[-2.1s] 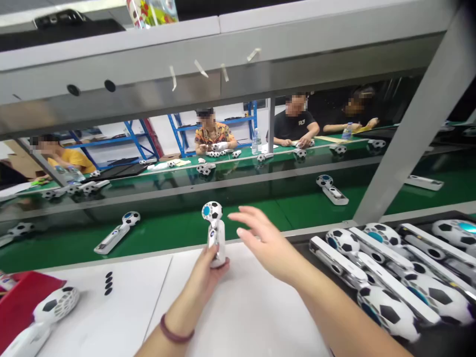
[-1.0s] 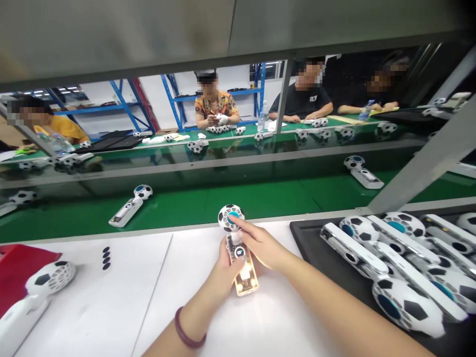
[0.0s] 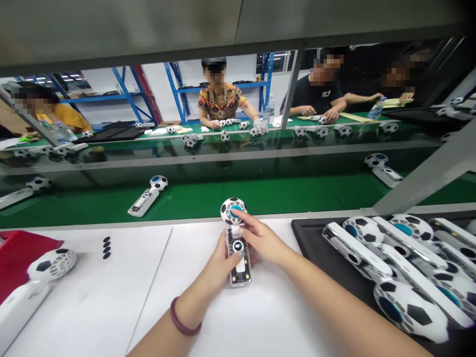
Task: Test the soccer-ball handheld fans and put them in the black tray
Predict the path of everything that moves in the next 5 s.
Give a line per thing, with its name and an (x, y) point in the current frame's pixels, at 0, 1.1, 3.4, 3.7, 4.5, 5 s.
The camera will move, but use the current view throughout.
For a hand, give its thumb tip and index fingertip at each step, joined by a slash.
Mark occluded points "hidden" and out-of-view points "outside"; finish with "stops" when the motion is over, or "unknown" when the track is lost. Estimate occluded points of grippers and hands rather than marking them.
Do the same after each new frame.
soccer-ball handheld fan: (237, 243) (231, 244) (315, 179) (282, 182) (356, 180) (356, 180)
soccer-ball handheld fan: (148, 196) (148, 196) (148, 196) (148, 196) (241, 190) (251, 225)
left hand: (245, 248)/(238, 229) (246, 253)/(236, 225) (253, 266)/(257, 258) (249, 257)/(254, 254) (241, 202)/(237, 208) (255, 249)/(244, 240)
right hand: (239, 230)/(232, 211) (236, 233)/(242, 202) (284, 180)/(283, 180) (286, 183)/(297, 174) (258, 205)/(254, 185) (258, 211)/(249, 192)

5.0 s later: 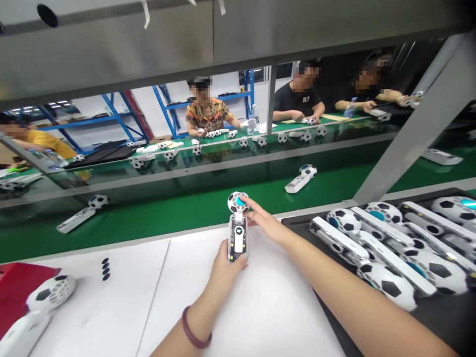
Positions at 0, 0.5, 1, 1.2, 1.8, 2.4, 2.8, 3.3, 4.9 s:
soccer-ball handheld fan: (238, 228) (236, 238) (237, 242) (238, 243) (239, 243) (240, 243) (240, 241) (240, 241) hidden
left hand: (248, 251)/(238, 245) (239, 247)/(239, 239) (243, 252)/(242, 241) (243, 251)/(243, 241) (244, 252)/(243, 241) (245, 253)/(242, 239) (246, 254)/(241, 238) (244, 254)/(241, 238) (248, 260)/(252, 255)
right hand: (248, 215)/(239, 198) (249, 223)/(230, 211) (247, 227)/(227, 215) (247, 227)/(228, 215) (244, 226)/(228, 215) stops

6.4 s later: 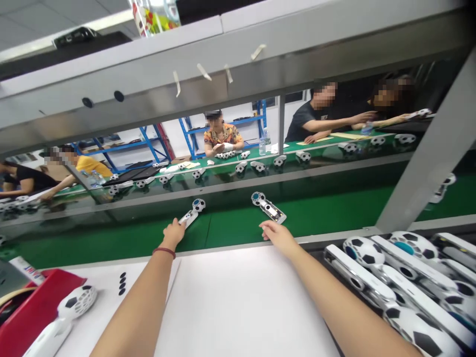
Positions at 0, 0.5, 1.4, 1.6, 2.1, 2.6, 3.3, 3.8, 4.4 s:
soccer-ball handheld fan: (191, 213) (193, 220) (208, 265) (208, 266) (207, 276) (208, 273) (206, 272) (211, 275) (206, 276)
right hand: (264, 227)/(260, 227) (264, 229)/(260, 227) (243, 247)/(237, 230) (246, 239)/(239, 230) (242, 254)/(229, 244) (243, 253)/(230, 243) (243, 253)/(230, 243) (241, 254)/(241, 227) (240, 257)/(235, 255)

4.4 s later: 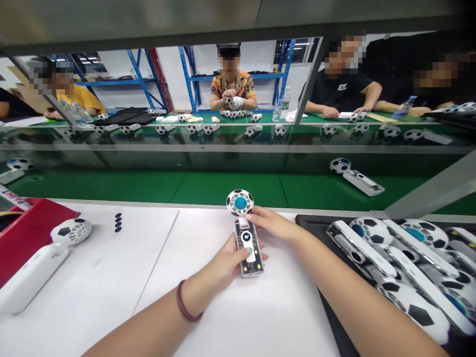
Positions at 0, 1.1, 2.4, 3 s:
right hand: (245, 217)/(238, 215) (244, 221)/(244, 228) stops

